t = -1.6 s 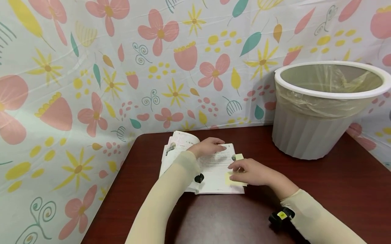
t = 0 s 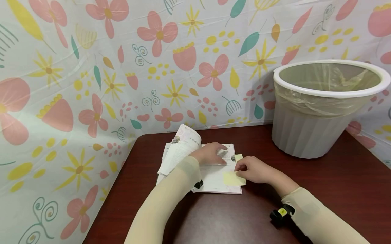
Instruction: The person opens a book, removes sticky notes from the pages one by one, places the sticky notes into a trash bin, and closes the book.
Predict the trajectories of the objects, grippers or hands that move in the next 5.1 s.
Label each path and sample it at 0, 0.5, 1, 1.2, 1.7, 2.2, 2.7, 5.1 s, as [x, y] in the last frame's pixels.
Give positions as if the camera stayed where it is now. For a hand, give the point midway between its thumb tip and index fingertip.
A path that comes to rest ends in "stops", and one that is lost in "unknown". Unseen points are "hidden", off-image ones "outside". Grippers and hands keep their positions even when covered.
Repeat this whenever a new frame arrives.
yellow sticky note: [234, 179] [233, 180] [231, 181] [231, 182] [229, 183] [226, 184] [232, 180] hidden
right hand: [243, 174] [240, 176] [239, 180] [238, 181] [237, 182] [235, 180] [240, 171] unknown

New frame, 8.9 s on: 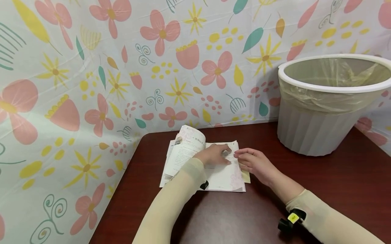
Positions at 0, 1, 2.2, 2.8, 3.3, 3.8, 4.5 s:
open paperback book: [204, 165] [203, 165] [203, 165] [212, 165] stops
left hand: [237, 157] [238, 151] [211, 167] [220, 168] [218, 163] [210, 149] [197, 140]
right hand: [243, 154] [244, 154] [243, 156] [252, 146] [249, 138] [223, 143] [207, 170]

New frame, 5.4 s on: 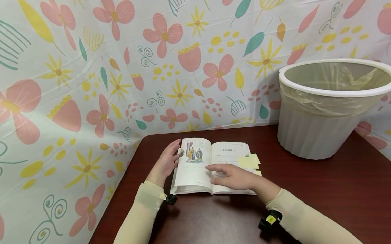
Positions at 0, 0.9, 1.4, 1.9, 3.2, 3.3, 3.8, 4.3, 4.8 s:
left hand: [186, 141] [199, 157] [216, 166] [234, 166] [247, 166] stops
right hand: [215, 174] [239, 158] [246, 156] [252, 160] [256, 160] [254, 159] [253, 159] [253, 161] [252, 164]

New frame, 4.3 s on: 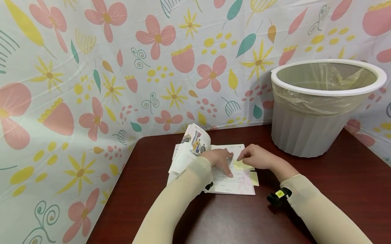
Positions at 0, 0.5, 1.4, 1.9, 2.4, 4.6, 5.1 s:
yellow sticky note: [243, 165] [242, 167] [240, 169] [240, 162] [243, 139] hidden [311, 87]
right hand: [247, 161] [246, 163] [246, 164] [244, 154] [252, 130] unknown

